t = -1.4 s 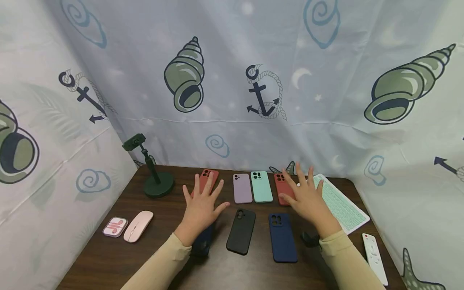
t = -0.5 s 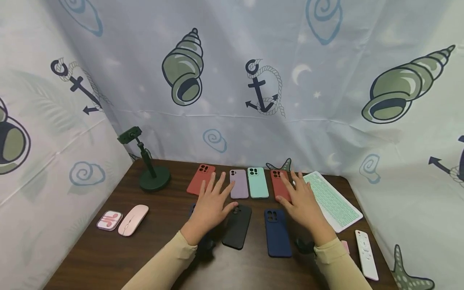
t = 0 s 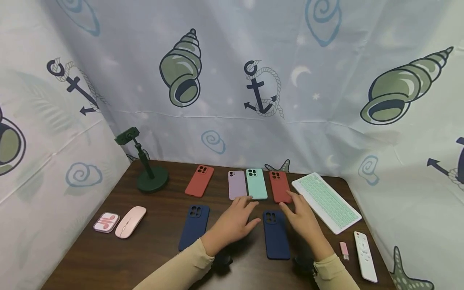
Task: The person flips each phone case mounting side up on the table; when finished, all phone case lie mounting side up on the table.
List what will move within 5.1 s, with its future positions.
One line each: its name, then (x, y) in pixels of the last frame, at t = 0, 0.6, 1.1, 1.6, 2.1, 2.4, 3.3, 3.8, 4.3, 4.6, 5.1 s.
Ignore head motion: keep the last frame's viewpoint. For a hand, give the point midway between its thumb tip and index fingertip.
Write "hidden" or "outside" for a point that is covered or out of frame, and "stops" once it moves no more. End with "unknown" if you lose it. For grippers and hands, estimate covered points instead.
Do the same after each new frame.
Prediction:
left hand: (253, 211) (271, 229) (273, 231) (272, 227) (273, 226) (272, 221) (265, 221) (266, 225) (268, 227) (260, 220) (232, 208)
right hand: (277, 197) (280, 216) (280, 218) (280, 217) (277, 217) (275, 219) (278, 223) (282, 224) (280, 221) (263, 217) (243, 215)

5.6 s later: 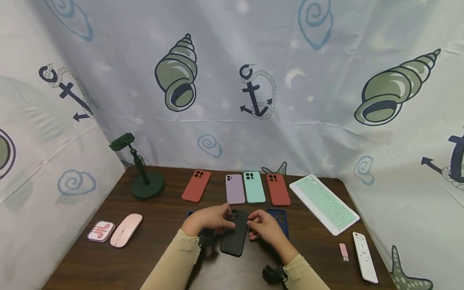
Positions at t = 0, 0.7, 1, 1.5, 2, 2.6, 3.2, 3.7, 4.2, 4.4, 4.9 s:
left hand: (227, 220) (228, 217) (228, 217) (232, 215) (239, 206) (238, 207) (238, 213) (231, 213) (227, 216) stops

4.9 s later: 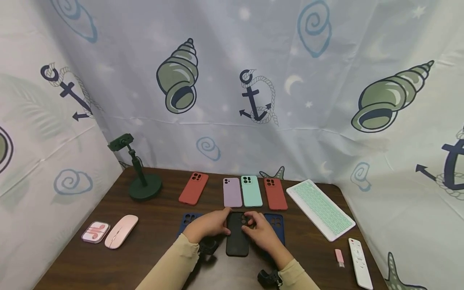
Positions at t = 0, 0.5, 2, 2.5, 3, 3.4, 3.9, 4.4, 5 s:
black phone case: (237, 234) (245, 225) stops
navy blue phone case: (186, 222) (186, 222) (186, 222) (188, 237) (191, 232) stops
left hand: (226, 221) (203, 215) (178, 219) (180, 218) (183, 212) (186, 212) (191, 214) (190, 213) (187, 213)
right hand: (237, 220) (225, 221) (195, 226) stops

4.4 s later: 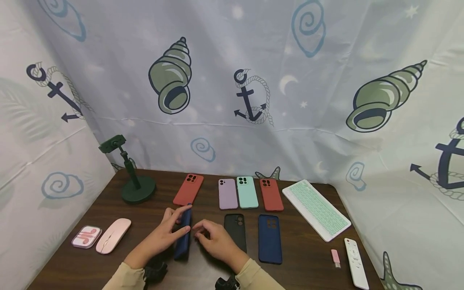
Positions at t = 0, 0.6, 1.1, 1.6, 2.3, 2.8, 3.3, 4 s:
left hand: (184, 215) (181, 215) (177, 215) (173, 221) (172, 209) (177, 189) stops
right hand: (189, 231) (189, 231) (189, 232) (190, 231) (193, 220) (191, 200) stops

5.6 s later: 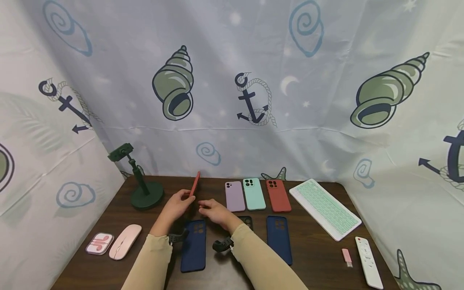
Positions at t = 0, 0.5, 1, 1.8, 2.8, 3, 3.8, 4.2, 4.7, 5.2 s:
red phone case: (194, 188) (193, 193) (190, 197) stops
left hand: (188, 194) (183, 194) (177, 200) (183, 194) (220, 197) (220, 197) (224, 201) stops
right hand: (193, 205) (193, 206) (192, 207) (210, 192) (236, 197) (236, 201) (232, 202) (232, 200) (233, 196) (230, 196)

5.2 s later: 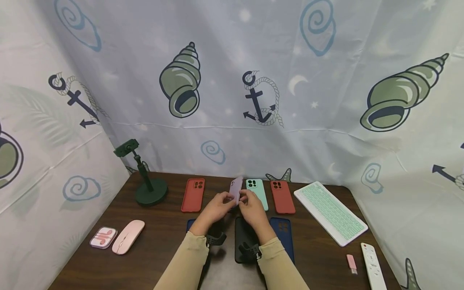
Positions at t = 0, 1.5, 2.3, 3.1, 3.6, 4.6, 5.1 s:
lilac phone case: (235, 193) (229, 194) (225, 198) stops
left hand: (228, 199) (221, 193) (215, 201) (237, 196) (245, 194) (247, 199) (248, 198)
right hand: (234, 196) (225, 206) (223, 208) (251, 194) (260, 196) stops

